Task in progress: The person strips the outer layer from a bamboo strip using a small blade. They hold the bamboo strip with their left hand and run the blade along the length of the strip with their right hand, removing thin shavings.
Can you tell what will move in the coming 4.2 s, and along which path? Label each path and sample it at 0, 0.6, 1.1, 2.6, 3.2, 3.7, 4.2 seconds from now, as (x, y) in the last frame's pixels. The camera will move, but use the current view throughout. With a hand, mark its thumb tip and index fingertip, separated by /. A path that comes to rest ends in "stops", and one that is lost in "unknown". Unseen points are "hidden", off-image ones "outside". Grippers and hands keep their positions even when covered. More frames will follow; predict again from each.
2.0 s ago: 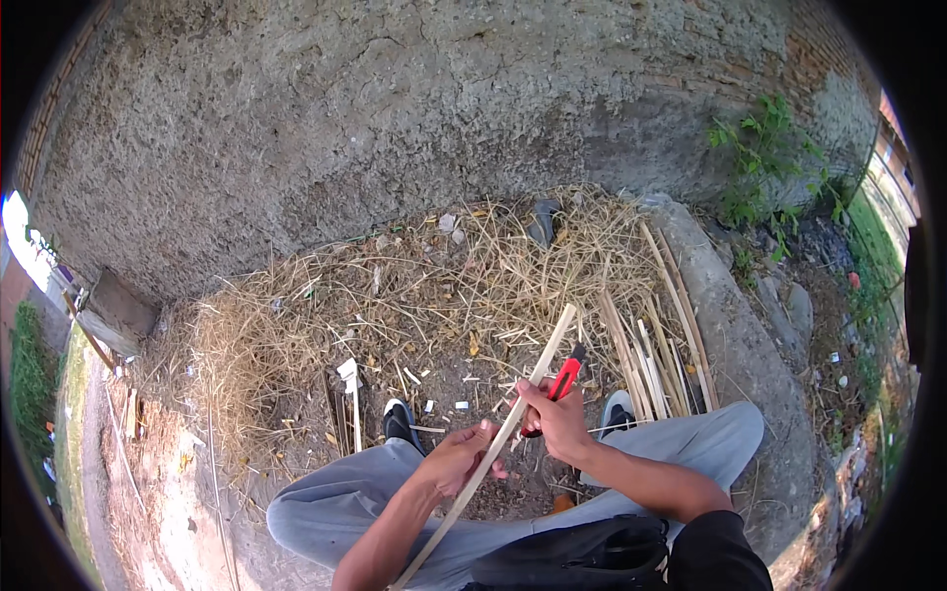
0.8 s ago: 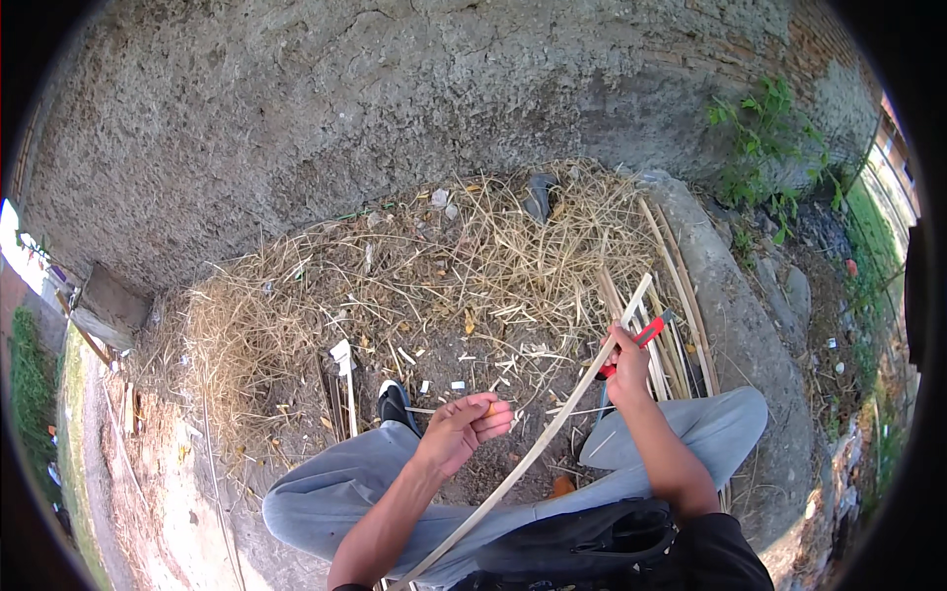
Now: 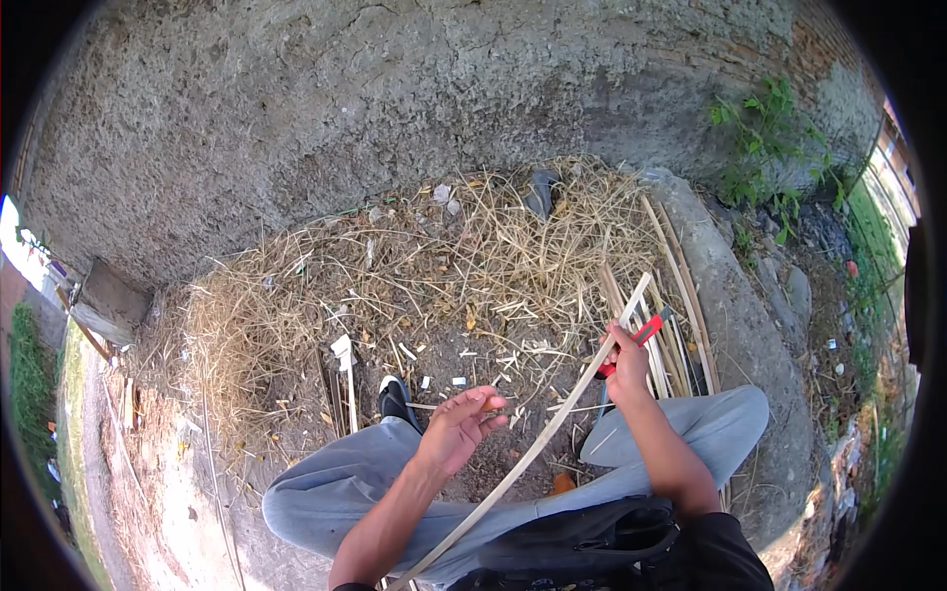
long pale bamboo strip: (540, 442) (538, 443) (536, 444) (504, 396) (507, 388) (504, 392) (510, 398)
red utility knife: (639, 340) (637, 339) (635, 339) (551, 370) (549, 384) stops
left hand: (478, 395)/(493, 392) (467, 399)/(476, 383) (471, 408)/(477, 385) (496, 416)/(511, 424) (496, 414)/(510, 424) (493, 410)/(507, 427) (501, 413)/(515, 423)
right hand: (615, 322)/(609, 328) (612, 324)/(607, 330) (610, 324)/(605, 331) (551, 376)/(550, 361) (542, 389)/(549, 380) stops

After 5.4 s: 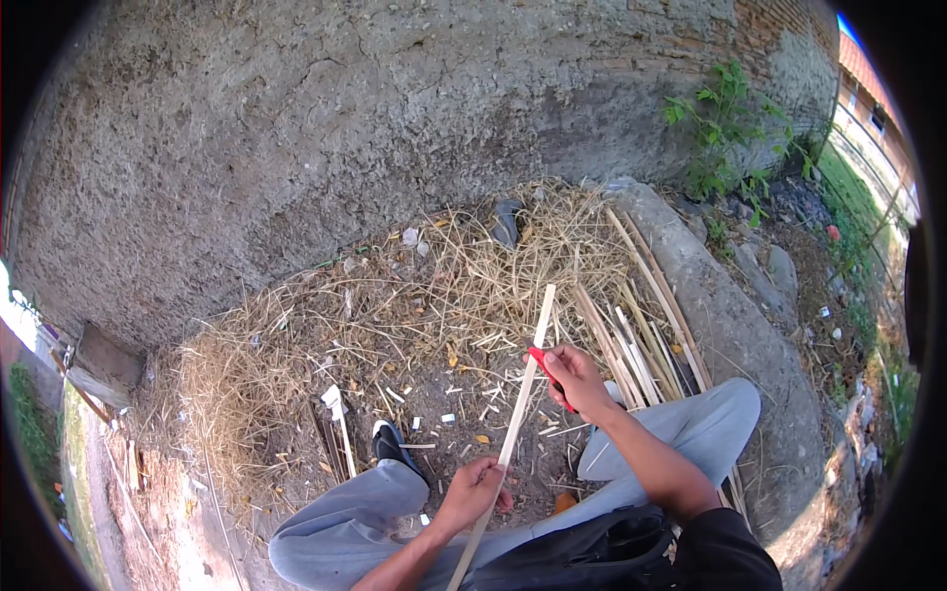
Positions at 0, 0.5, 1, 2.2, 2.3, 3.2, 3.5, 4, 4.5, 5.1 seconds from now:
long pale bamboo strip: (512, 434) (501, 440) (501, 446) (467, 447) (475, 454) (489, 448) (493, 455) (493, 464) (474, 464) (482, 466)
red utility knife: (550, 375) (538, 383) (551, 373) (610, 320) (590, 331) (540, 372) (544, 369) (540, 382) (602, 324) (541, 382)
left hand: (500, 464)/(509, 465) (499, 449)/(513, 449) (499, 463)/(503, 458) (467, 468)/(477, 480) (474, 470)/(484, 478) (492, 428)/(508, 439) (495, 436)/(512, 450) (493, 448)/(506, 468) (473, 462)/(483, 480) (484, 456)/(495, 463)
right hand: (547, 357)/(543, 366) (528, 388)/(536, 384) (540, 375)/(551, 372) (605, 320)/(611, 331) (586, 333)/(592, 342) (532, 372)/(541, 372) (536, 371)/(545, 368) (531, 382)/(541, 380) (598, 323)/(606, 333) (531, 386)/(542, 383)

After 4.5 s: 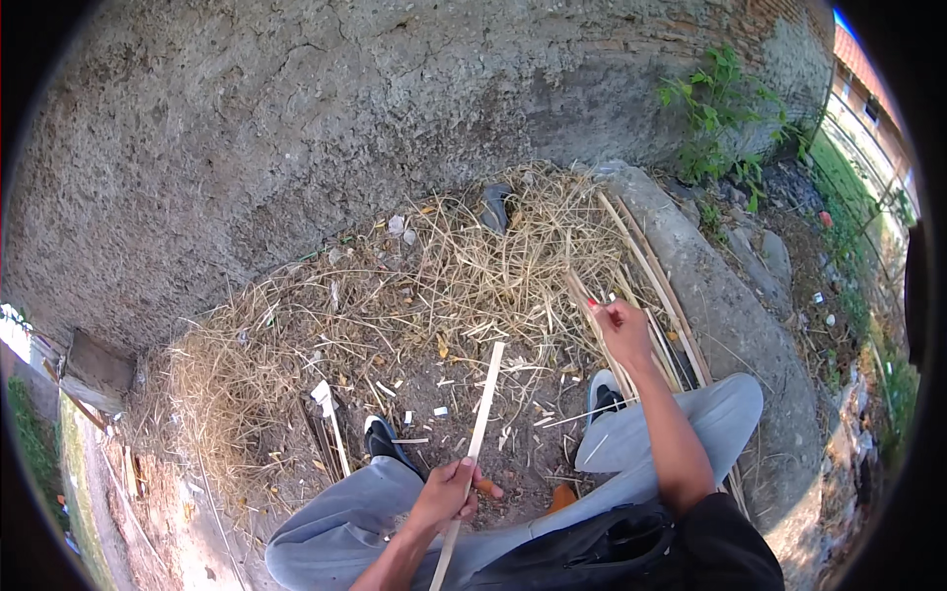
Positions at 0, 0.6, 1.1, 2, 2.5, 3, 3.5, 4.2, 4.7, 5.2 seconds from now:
long pale bamboo strip: (471, 461) (479, 461) (484, 466) (478, 467) (475, 470) (482, 476) (473, 487) (468, 478) stops
red utility knife: (601, 312) (539, 374) (532, 381) (536, 376) (530, 387) (530, 392) (545, 358) (521, 394) (588, 326) (519, 388)
left hand: (470, 459)/(480, 477) (481, 451)/(492, 458) (489, 454)/(497, 460) (480, 450)/(493, 450) (480, 437)/(495, 457) (485, 446)/(494, 463) (480, 454)/(488, 479) (478, 446)/(479, 454) (477, 465)/(475, 475) (476, 448)/(479, 460)
right hand: (597, 310)/(605, 321) (528, 378)/(539, 375) (523, 385)/(534, 382) (526, 378)/(538, 375) (520, 392)/(530, 386) (522, 396)/(532, 391) (539, 364)/(551, 365) (513, 398)/(522, 390) (581, 326)/(591, 335) (509, 392)/(521, 388)

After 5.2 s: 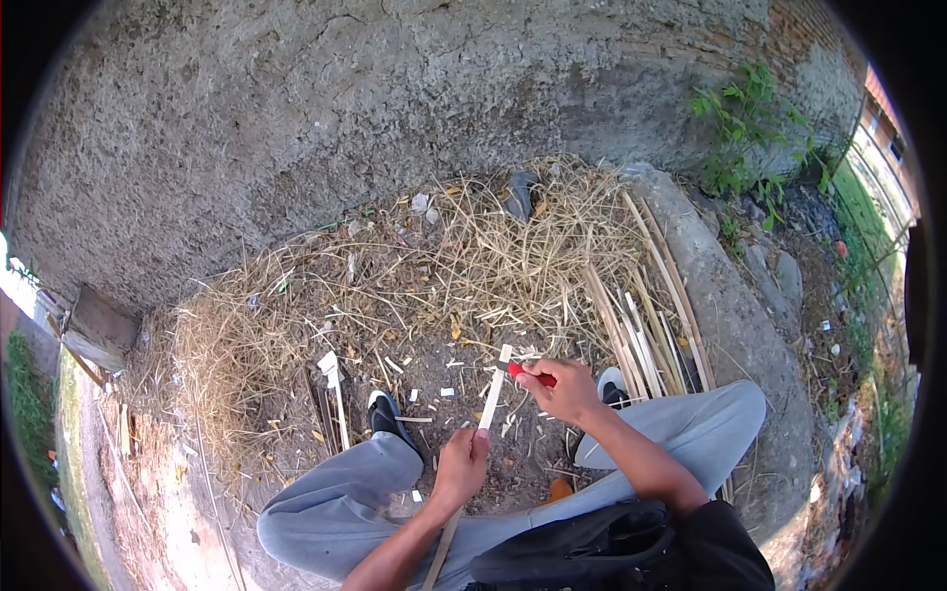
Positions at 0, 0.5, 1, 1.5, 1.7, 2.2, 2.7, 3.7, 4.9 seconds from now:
red utility knife: (531, 375) (609, 325) (533, 375) (528, 371) (607, 319) (536, 368) (532, 370) (526, 387) (540, 374)
left hand: (482, 432)/(483, 445) (485, 452)/(487, 463) (480, 431)/(481, 443) (482, 433)/(483, 446) (469, 440)/(469, 453) (479, 430)/(479, 442) (484, 437)/(486, 450) (473, 420)/(482, 440) (482, 428)/(490, 441)
right hand: (522, 378)/(533, 375) (600, 323)/(609, 331) (522, 378)/(534, 376) (520, 374)/(530, 370) (599, 320)/(606, 333) (527, 371)/(538, 370) (525, 373)/(536, 370) (514, 394)/(527, 387) (531, 374)/(542, 373)

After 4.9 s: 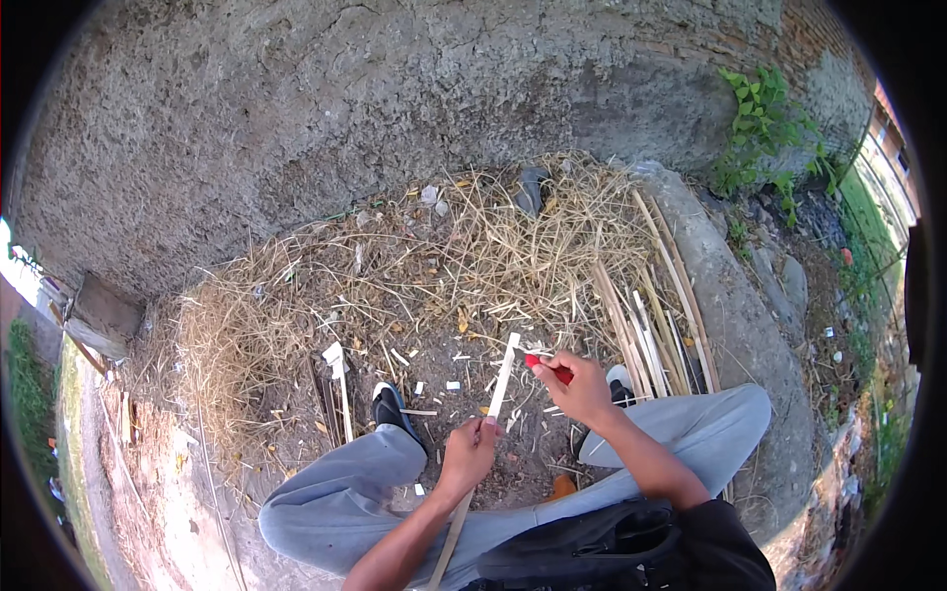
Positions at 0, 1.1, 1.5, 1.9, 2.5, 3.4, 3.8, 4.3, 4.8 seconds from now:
long pale bamboo strip: (479, 458) (487, 466) (479, 459) (480, 459) (497, 464) (492, 460) (511, 450) (520, 447) (506, 428)
red utility knife: (547, 369) (542, 360) (570, 343) (535, 388) (579, 337) (552, 362) (584, 336) (602, 322) (550, 368)
left hand: (488, 423)/(496, 436) (496, 437)/(499, 444) (489, 427)/(492, 439) (491, 426)/(498, 441) (502, 442)/(507, 452) (508, 423)/(520, 434) (510, 449)/(521, 464) (509, 453)/(522, 471) (494, 429)/(509, 447)
right hand: (539, 368)/(550, 369) (535, 361)/(547, 361) (560, 345)/(570, 351) (524, 394)/(535, 387) (573, 337)/(583, 341) (526, 374)/(532, 377) (557, 344)/(562, 347) (575, 325)/(583, 327) (533, 373)/(538, 373)

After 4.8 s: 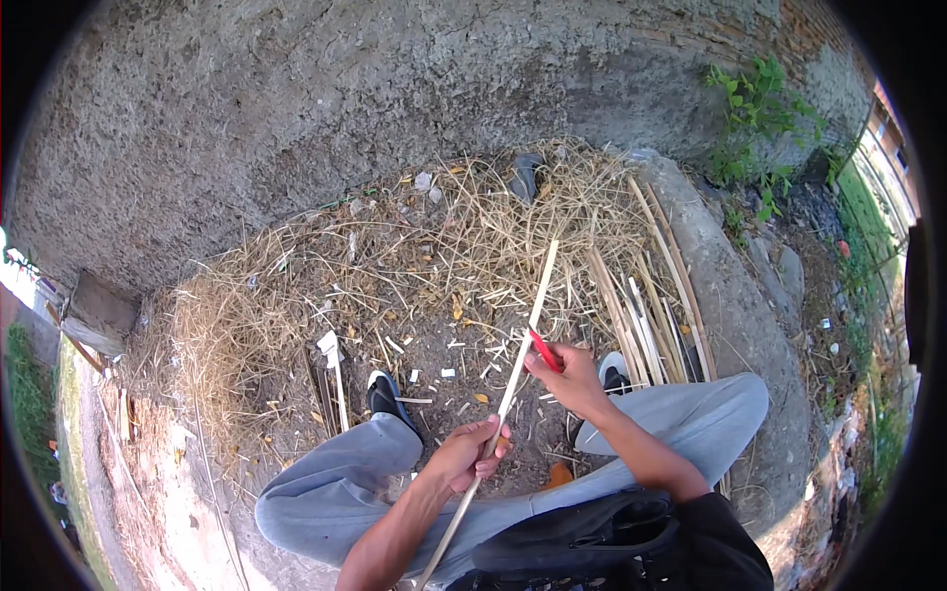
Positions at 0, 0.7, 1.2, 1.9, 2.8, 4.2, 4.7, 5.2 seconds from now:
long pale bamboo strip: (502, 415) (518, 417) (517, 417) (516, 415) (485, 397) (494, 402) (527, 414) (504, 402)
red utility knife: (546, 355) (567, 337) (565, 338) (563, 337) (522, 392) (531, 371) (616, 294) (638, 314)
left hand: (490, 416)/(505, 434) (450, 396)/(464, 402) (464, 408)/(467, 392) (491, 412)/(498, 409) (479, 408)/(497, 414) (491, 426)/(501, 436) (506, 453)/(512, 468) (495, 420)/(506, 433)
right hand: (529, 359)/(534, 359) (546, 344)/(546, 349) (544, 344)/(546, 353) (543, 344)/(545, 353) (514, 399)/(529, 394) (522, 375)/(535, 371) (609, 292)/(619, 299) (646, 285)/(637, 301)

